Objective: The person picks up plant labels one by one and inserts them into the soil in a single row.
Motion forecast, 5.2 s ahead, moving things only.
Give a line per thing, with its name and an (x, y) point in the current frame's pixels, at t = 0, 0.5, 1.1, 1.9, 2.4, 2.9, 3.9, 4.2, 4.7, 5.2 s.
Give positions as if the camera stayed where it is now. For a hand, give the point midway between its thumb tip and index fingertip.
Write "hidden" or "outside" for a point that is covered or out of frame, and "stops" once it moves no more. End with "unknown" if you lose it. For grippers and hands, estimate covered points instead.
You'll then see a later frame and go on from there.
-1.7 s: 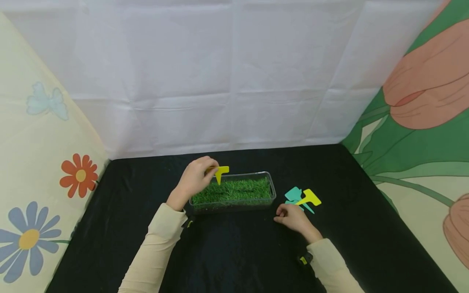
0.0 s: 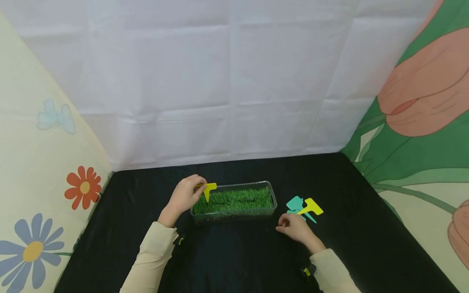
left hand: (216, 187) (216, 190) (216, 192) (216, 195) (216, 195) (216, 195) (216, 195) (215, 193) (201, 197) (194, 204)
right hand: (288, 229) (287, 228) (287, 227) (295, 218) (297, 218) (297, 219) (298, 220) (299, 219) (300, 219) (305, 214)

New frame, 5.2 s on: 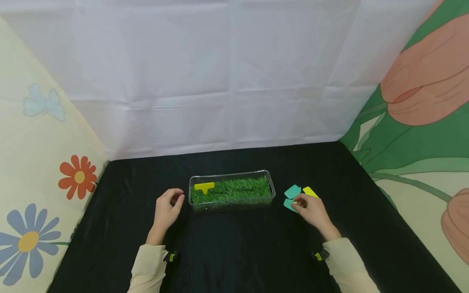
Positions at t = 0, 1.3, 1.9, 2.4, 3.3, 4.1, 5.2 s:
right hand: (303, 204) (308, 187) (305, 186) (305, 187) (306, 185) (305, 189) (308, 182)

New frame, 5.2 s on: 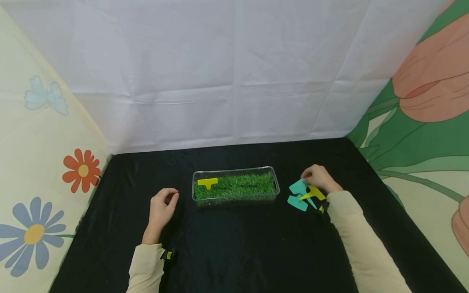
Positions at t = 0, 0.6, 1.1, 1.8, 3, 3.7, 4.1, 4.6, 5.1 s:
teal T-shaped plant label: (300, 189) (300, 184) (299, 179) (298, 173) (298, 169) (286, 165) (280, 162) (273, 163) (266, 164)
left hand: (187, 194) (188, 193) (188, 193) (187, 193) (193, 183) (203, 181) stops
right hand: (313, 180) (313, 176) (313, 171) (314, 167) (317, 165) (306, 162) (300, 160) (292, 160) (286, 160)

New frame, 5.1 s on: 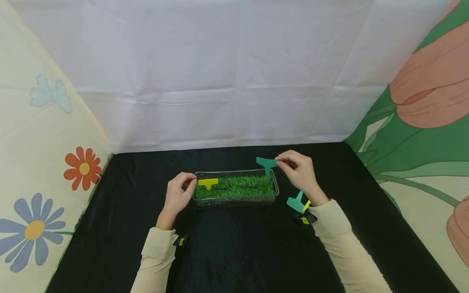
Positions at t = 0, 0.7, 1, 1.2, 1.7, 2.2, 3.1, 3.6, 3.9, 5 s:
teal T-shaped plant label: (267, 165) (263, 165) (262, 165) (261, 165) (257, 166) (256, 166) (254, 167) (250, 168) (246, 168) (232, 168)
left hand: (206, 180) (220, 169) (232, 166) (240, 166) (249, 165) (260, 162) (261, 164) (257, 164) (252, 164) (238, 165)
right hand: (286, 162) (282, 162) (281, 162) (279, 162) (275, 163) (274, 164) (271, 165) (273, 165) (278, 168) (295, 180)

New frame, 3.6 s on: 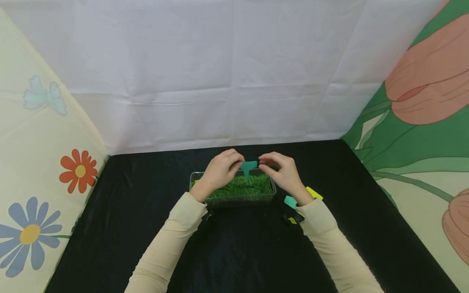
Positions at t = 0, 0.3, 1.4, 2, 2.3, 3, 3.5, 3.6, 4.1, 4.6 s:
teal T-shaped plant label: (247, 167) (243, 167) (229, 168) (223, 171) (223, 174) (224, 178) stops
left hand: (253, 163) (249, 164) (235, 164) (229, 168) (229, 171) (231, 175) stops
right hand: (269, 164) (274, 167) (292, 178) (294, 181) (294, 182) (294, 183) stops

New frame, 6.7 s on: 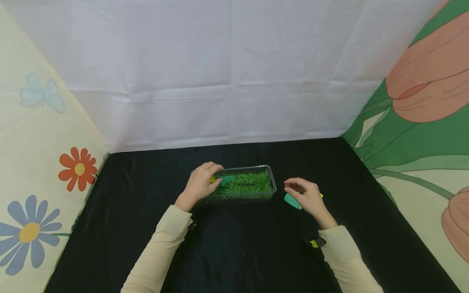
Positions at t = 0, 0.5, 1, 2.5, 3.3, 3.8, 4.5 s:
yellow T-shaped plant label: (321, 195) (321, 195) (321, 195) (321, 195) (321, 195) (311, 189) (312, 190)
left hand: (232, 175) (229, 172) (217, 176) (186, 194) stops
right hand: (295, 187) (295, 186) (295, 185) (314, 183) (331, 191) (331, 195) (330, 197)

